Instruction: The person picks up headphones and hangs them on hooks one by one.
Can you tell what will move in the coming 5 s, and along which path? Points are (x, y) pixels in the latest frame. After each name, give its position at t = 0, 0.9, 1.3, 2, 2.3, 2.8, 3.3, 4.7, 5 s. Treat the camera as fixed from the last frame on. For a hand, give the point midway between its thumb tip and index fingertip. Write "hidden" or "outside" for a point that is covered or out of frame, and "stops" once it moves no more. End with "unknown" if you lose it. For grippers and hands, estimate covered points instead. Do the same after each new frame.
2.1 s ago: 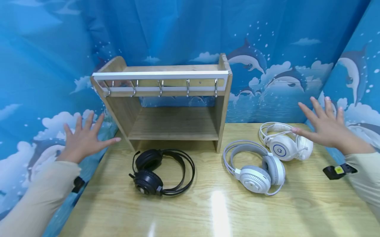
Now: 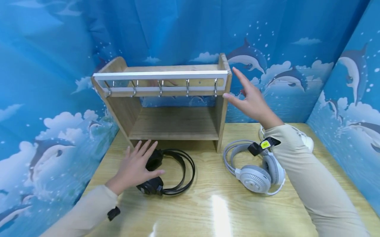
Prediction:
black headphones: (163, 171) (163, 171) (163, 171) (163, 171) (162, 171) (162, 172) (161, 171) (150, 164) (148, 162)
left hand: (159, 157) (185, 168) (192, 170) (194, 175) (195, 177) (194, 180) (191, 180) (174, 166) (170, 164)
right hand: (228, 80) (221, 74) stops

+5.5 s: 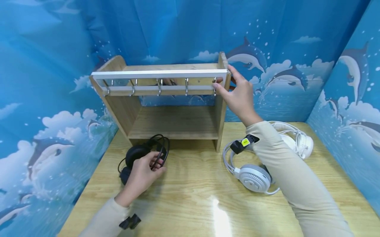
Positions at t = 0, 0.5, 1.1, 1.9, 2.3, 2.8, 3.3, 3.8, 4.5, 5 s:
black headphones: (144, 158) (141, 154) (135, 154) (121, 154) (120, 153) (116, 147) (112, 140) (111, 131) (113, 126) (115, 124)
left hand: (163, 163) (147, 158) (130, 150) (102, 139) (93, 135) (85, 126) (81, 114) (80, 104) (86, 100) (90, 99)

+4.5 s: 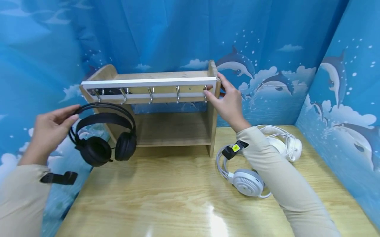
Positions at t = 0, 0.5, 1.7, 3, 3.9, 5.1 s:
left hand: (76, 108) (81, 107) (80, 107) (83, 86) (86, 82) (85, 82)
right hand: (211, 80) (210, 81) (210, 80) (210, 80) (210, 80) (218, 84)

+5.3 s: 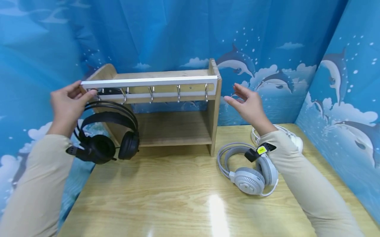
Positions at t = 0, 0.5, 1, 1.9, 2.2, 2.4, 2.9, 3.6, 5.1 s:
right hand: (229, 90) (247, 112) (254, 132) (254, 146) (254, 147) (254, 148) (254, 147) (258, 147) (255, 141)

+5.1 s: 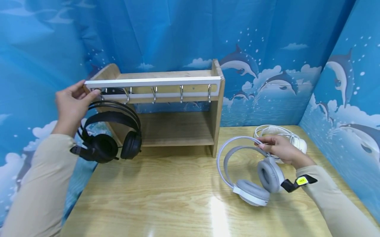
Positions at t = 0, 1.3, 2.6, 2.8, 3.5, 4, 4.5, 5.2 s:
gray and white headphones: (251, 171) (215, 160) (166, 147) (162, 143) (155, 135) stops
right hand: (258, 143) (234, 137) (192, 126) (189, 124) (180, 118) stops

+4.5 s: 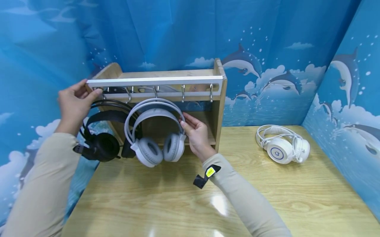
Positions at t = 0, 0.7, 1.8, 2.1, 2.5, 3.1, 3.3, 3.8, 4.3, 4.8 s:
right hand: (181, 117) (182, 119) (193, 126) (197, 130) (205, 137) (226, 144) (235, 144) (261, 141) (281, 136) (303, 130)

